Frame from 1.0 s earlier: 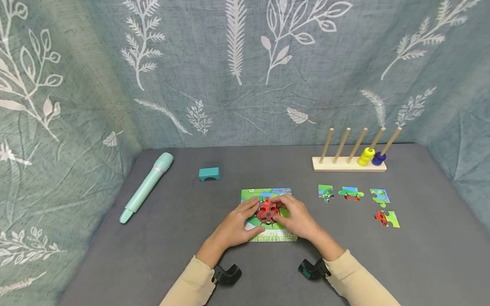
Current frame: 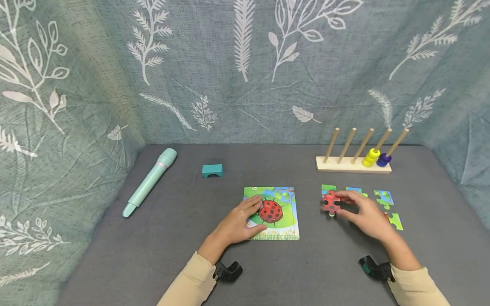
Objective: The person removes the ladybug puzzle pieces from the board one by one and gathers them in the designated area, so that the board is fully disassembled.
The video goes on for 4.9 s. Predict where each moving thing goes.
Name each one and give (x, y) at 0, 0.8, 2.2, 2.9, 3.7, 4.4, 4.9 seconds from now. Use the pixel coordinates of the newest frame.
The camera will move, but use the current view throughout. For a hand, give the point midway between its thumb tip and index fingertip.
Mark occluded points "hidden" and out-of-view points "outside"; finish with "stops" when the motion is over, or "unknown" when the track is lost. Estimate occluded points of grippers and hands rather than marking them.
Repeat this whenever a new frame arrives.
red black-spotted puzzle piece: (331, 204) (359, 213) hidden (359, 213) stops
right hand: (322, 200) (348, 211) (314, 205) (262, 208) (248, 208) stops

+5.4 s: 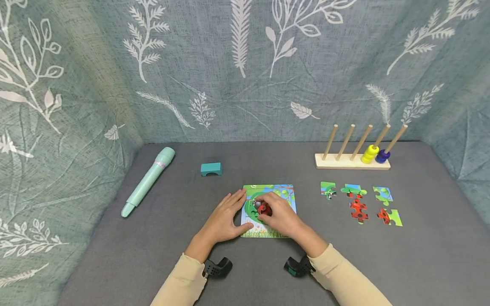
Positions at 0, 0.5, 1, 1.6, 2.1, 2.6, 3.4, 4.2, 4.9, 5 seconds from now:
green ladybug-head puzzle piece: (255, 208) (258, 206) (283, 200) (321, 204) (332, 207) stops
right hand: (247, 207) (252, 202) (275, 199) (312, 203) (322, 205) (321, 205) (289, 217) (278, 222) stops

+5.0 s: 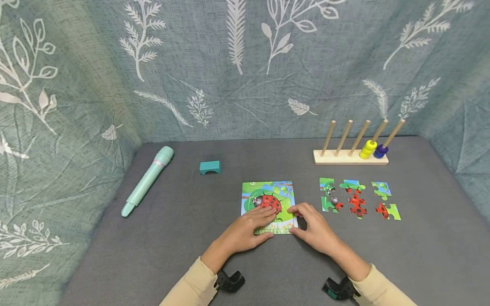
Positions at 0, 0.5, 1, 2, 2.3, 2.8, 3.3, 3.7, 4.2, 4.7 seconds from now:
lime-green and white corner puzzle piece: (288, 224) (287, 221) (311, 217) (390, 229) (396, 233) stops
right hand: (278, 218) (278, 218) (303, 216) (378, 227) (384, 229) (383, 231) (388, 225) (385, 222) (354, 217) (305, 210)

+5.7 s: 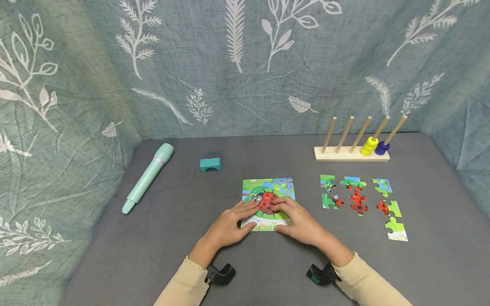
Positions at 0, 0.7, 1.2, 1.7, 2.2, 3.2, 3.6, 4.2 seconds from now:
green and white two-tab edge puzzle piece: (268, 223) (268, 221) (273, 215) (291, 208) (326, 214) (364, 226) stops
right hand: (262, 217) (262, 216) (266, 211) (283, 206) (316, 211) (352, 224) stops

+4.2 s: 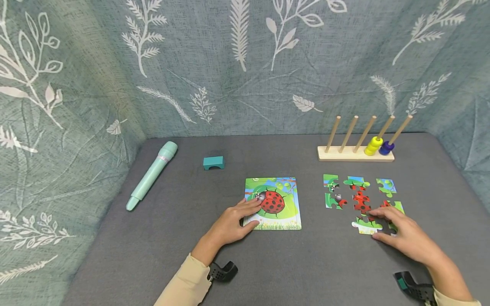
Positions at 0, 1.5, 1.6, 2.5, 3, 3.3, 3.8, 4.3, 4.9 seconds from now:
white and green corner puzzle piece: hidden (254, 221) (254, 221) (253, 220) (254, 219) (258, 215) (285, 210) (325, 216) hidden
left hand: (251, 212) (241, 207) stops
right hand: (355, 221) (258, 210) (253, 211) (250, 216) (249, 213) (251, 210) (276, 208) (315, 214) unknown

